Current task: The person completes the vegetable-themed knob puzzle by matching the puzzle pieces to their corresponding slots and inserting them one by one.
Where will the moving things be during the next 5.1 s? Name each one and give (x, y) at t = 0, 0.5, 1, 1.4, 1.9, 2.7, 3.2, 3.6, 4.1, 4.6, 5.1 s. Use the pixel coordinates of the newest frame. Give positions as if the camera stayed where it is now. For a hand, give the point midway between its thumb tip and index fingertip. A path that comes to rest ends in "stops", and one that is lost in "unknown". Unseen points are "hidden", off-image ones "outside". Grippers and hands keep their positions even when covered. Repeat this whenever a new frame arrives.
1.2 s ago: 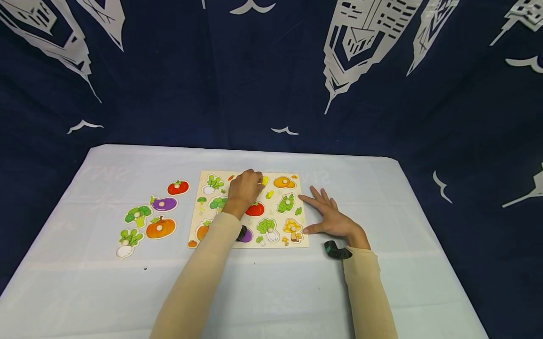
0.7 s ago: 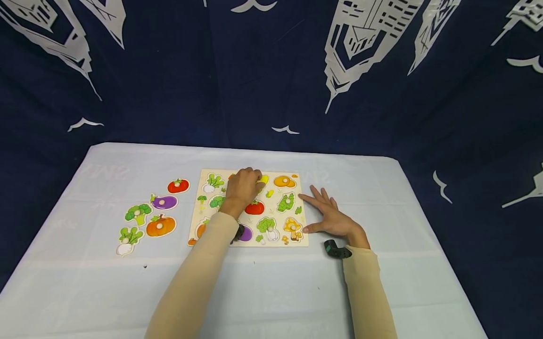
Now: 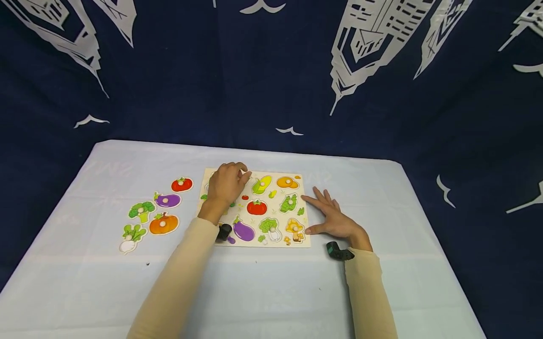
purple eggplant puzzle piece: (168, 201) (168, 201) (168, 201) (168, 201) (168, 201) (169, 201) (169, 200) (171, 198) (178, 196) (193, 198) (200, 203)
left hand: (254, 172) (232, 176) (207, 187) (187, 193) (177, 198) (175, 203) (174, 203) (175, 200) (183, 198) (197, 200) (206, 205)

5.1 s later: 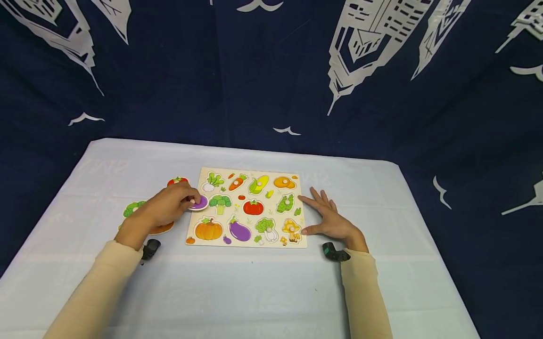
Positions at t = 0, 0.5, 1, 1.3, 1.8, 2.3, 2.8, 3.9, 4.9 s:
purple eggplant puzzle piece: (196, 202) (214, 208) (227, 215) (232, 219) (239, 229) stops
left hand: (202, 205) (220, 211) (233, 218) (239, 221) (243, 231) (245, 236) (246, 236) (240, 230) (195, 219)

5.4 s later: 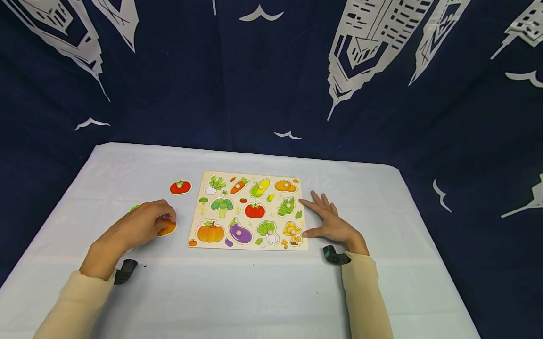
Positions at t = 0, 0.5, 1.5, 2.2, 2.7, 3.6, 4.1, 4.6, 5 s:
orange pumpkin puzzle piece: (165, 227) (165, 227) (165, 227) (162, 227) (168, 226) (184, 228) (200, 233) (210, 233) (211, 233)
left hand: (178, 225) (168, 228) (169, 229) (170, 230) (173, 229) (193, 231) (207, 236) (216, 237) (219, 238)

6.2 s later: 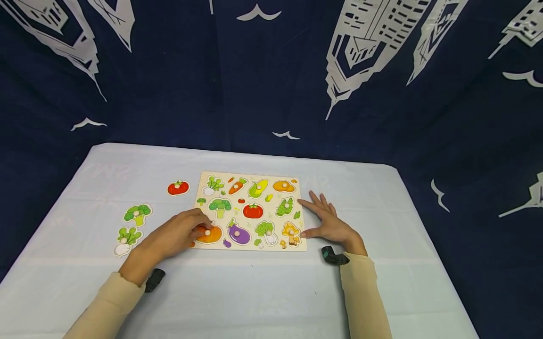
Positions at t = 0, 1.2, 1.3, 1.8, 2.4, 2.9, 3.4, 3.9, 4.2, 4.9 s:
green broccoli puzzle piece: (137, 214) (137, 214) (137, 214) (137, 214) (139, 214) (140, 213) (146, 213) (162, 208) (173, 206) (204, 207)
left hand: (213, 232) (160, 218) (155, 218) (145, 215) (145, 216) (145, 216) (152, 216) (166, 210) (178, 209) (209, 210)

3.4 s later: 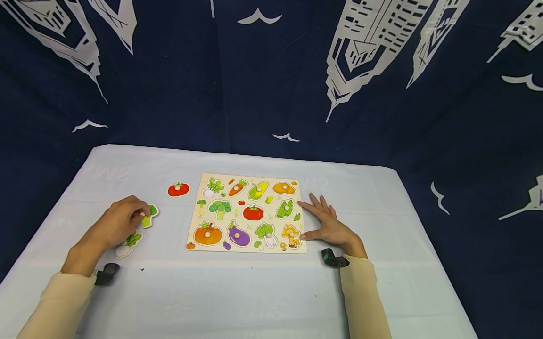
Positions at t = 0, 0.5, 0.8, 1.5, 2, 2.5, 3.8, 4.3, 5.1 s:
green broccoli puzzle piece: (147, 215) (162, 209) (174, 207) (204, 209) (219, 209) stops
left hand: (152, 217) (166, 212) (178, 210) (210, 211) (225, 212) (229, 211) (151, 223) (141, 245) (135, 250)

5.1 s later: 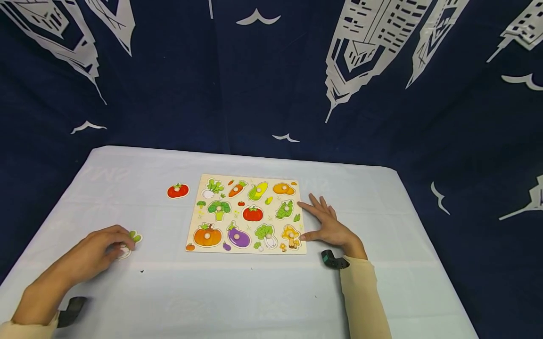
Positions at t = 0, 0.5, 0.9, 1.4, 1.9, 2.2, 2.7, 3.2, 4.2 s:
white radish puzzle piece with green leaves: (128, 245) (128, 245) (129, 244) (134, 240) (163, 229) (179, 223) (196, 212) (207, 196) (215, 188)
left hand: (134, 252) (132, 250) (134, 247) (138, 244) (169, 234) (184, 229) (200, 216) (211, 199) (219, 190)

